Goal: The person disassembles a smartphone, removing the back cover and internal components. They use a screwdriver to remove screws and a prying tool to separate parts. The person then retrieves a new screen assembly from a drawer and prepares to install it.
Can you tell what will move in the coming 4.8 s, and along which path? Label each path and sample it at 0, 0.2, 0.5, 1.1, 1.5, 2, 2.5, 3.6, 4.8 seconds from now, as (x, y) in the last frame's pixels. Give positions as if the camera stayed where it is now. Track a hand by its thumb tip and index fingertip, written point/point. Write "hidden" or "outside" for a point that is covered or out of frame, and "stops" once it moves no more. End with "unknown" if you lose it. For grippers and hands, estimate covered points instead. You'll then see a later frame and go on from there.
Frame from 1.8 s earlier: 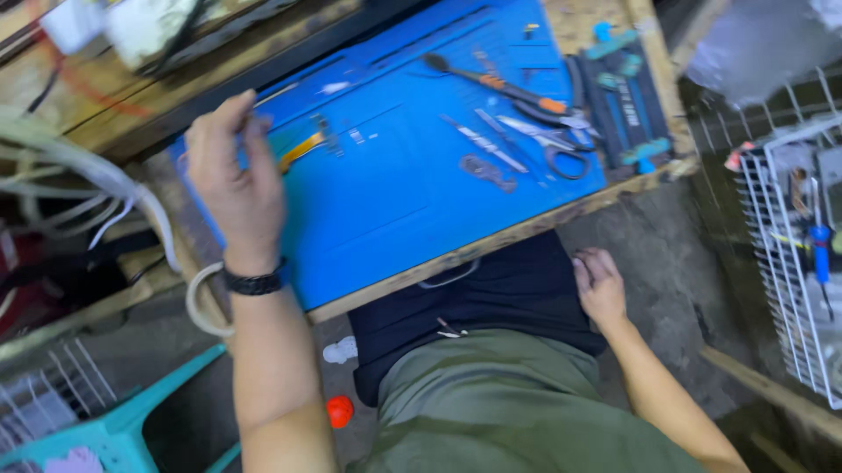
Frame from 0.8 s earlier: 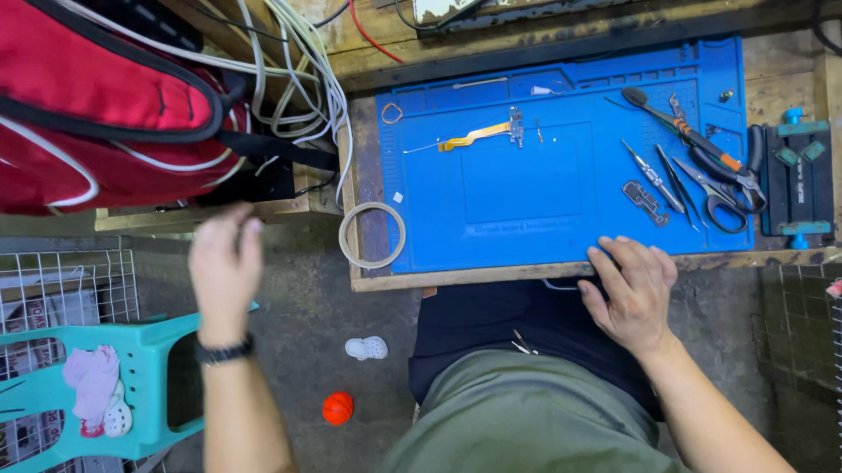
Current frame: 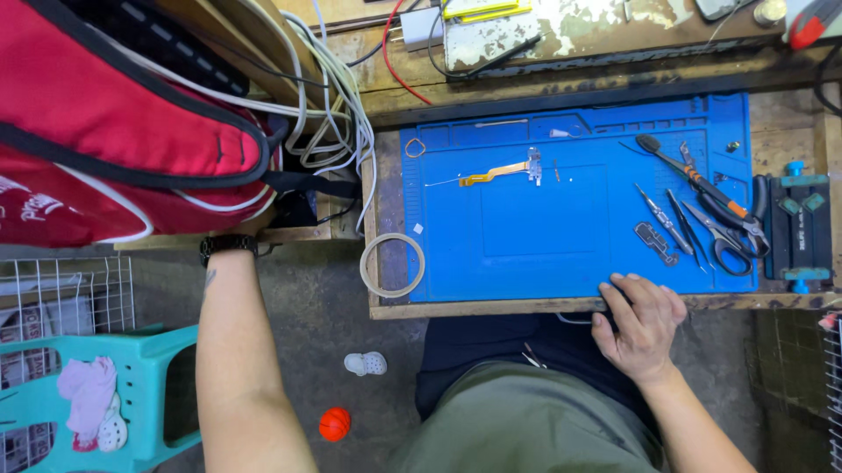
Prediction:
small wooden drawer: (224, 217) (223, 223) (223, 251) stops
left hand: (265, 176)/(261, 145) (268, 195)/(266, 160) (266, 237)/(265, 207) (241, 181)/(230, 150) (251, 166)/(236, 135) (265, 159)/(248, 125) (271, 156)/(251, 121) (266, 150)/(240, 115) (270, 169)/(242, 129)

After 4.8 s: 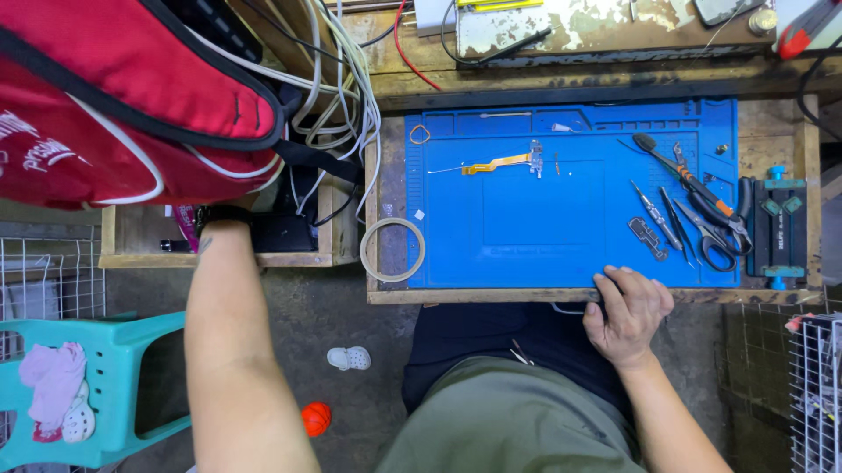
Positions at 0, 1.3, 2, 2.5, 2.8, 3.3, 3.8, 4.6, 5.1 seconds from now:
left hand: (271, 143)/(246, 98) (260, 214)/(257, 199) (253, 173)/(230, 129) (308, 119)/(279, 83) (313, 115)/(285, 82) (317, 108)/(293, 80) (315, 106)/(292, 82) (316, 112)/(296, 91) (311, 112)/(292, 93)

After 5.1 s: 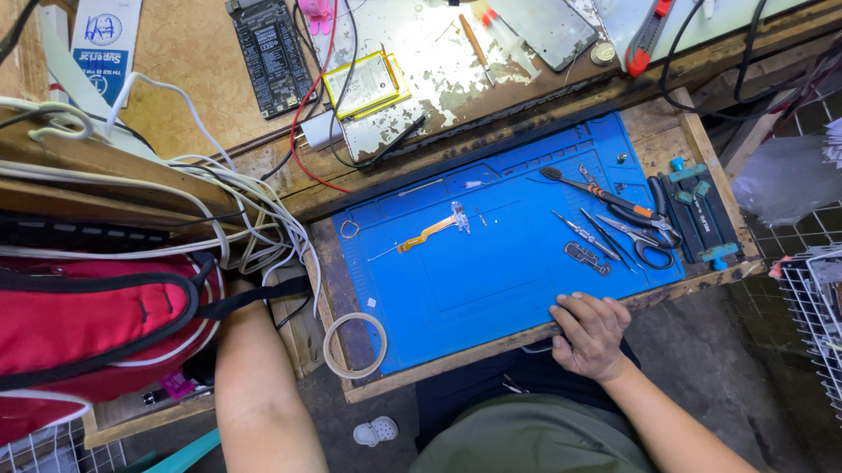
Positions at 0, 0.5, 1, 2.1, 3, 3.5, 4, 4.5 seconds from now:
bubble-wrapped phone with marker writing: hidden hidden (242, 323) (315, 374) (437, 209) (450, 163) (438, 179) (453, 198)
left hand: (254, 237)/(233, 227) (237, 254)/(218, 246) (207, 330)/(194, 319) (266, 412)/(276, 393) (412, 255)/(403, 234) (417, 189)/(399, 158) (394, 184)/(446, 130) (416, 204)/(456, 156)
right hand: (554, 333)/(552, 306) (559, 332)/(558, 306) (563, 329)/(564, 302) (553, 353)/(551, 327) (484, 178)/(462, 143) (490, 184)/(475, 154) (470, 228)/(453, 215) (465, 236)/(455, 230)

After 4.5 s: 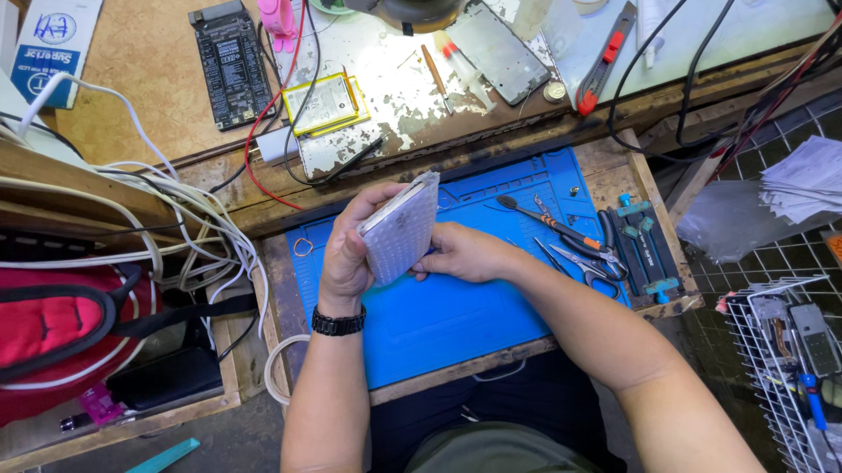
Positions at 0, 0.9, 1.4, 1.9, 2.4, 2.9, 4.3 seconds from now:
bubble-wrapped phone with marker writing: (399, 230) (383, 203) (385, 215) (346, 378) (122, 397) hidden hidden
left hand: (349, 240)/(400, 189) (411, 222)/(359, 157) (365, 224)/(295, 167) (310, 416)/(306, 386) (111, 427)/(111, 407) (167, 289)/(164, 271) (211, 244)/(196, 237)
right hand: (414, 267)/(405, 260) (422, 264)/(397, 218) (440, 267)/(404, 236) (426, 289)/(419, 320) (415, 269)/(395, 272) (415, 266)/(395, 257) (416, 279)/(399, 256)

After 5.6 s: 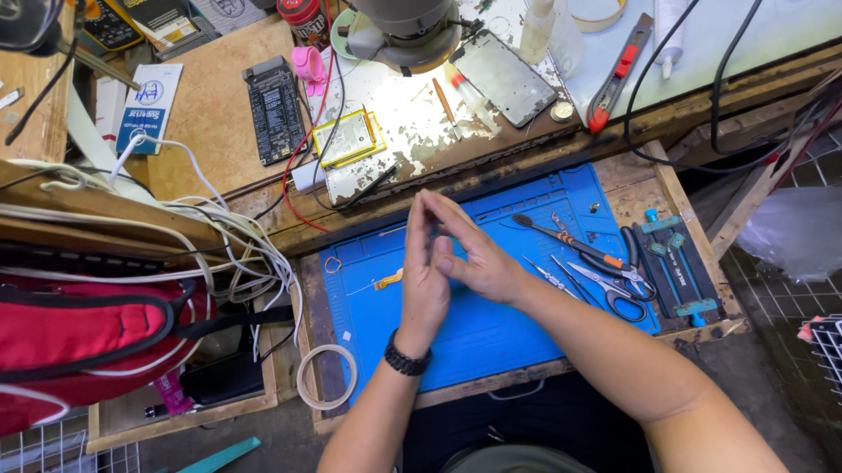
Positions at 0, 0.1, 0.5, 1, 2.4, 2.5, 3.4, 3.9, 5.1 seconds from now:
left hand: (446, 238)/(419, 197) (460, 236)/(427, 187) (470, 253)/(456, 211) (466, 253)/(464, 229) (472, 240)/(447, 191) (470, 238)/(445, 190) (467, 234)/(462, 219) (469, 236)/(463, 222) (472, 238)/(466, 224)
right hand: (437, 263)/(426, 200) (442, 269)/(433, 190) (417, 307)/(402, 218) (422, 318)/(417, 211) (434, 260)/(421, 201) (433, 255)/(422, 198) (580, 115)/(585, 117) (613, 106)/(644, 73) (541, 117)/(542, 103)

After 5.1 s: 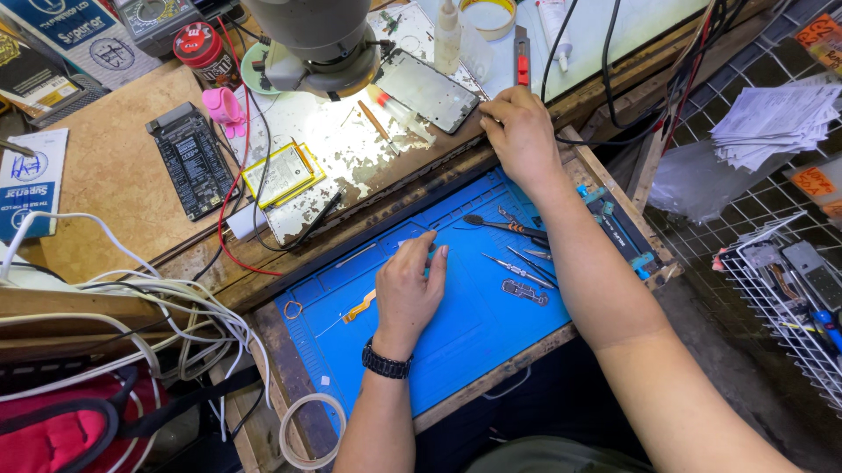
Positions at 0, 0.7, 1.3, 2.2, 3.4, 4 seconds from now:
phone screen and frame assembly: (428, 91) (428, 91) (428, 91) (435, 101) (393, 191) (428, 207)
small solder wire spool: (489, 113) (504, 105) (517, 137) hidden hidden hidden
left hand: (445, 248)/(435, 235) (445, 248)/(436, 235) (444, 248)/(435, 233) (448, 249)/(439, 234) (340, 234)/(339, 222) (386, 236)/(390, 227)
right hand: (484, 121)/(483, 108) (496, 109)/(494, 89) (512, 109)/(509, 117) (467, 151)/(470, 135) (457, 145)/(448, 146) (453, 170)/(449, 171)

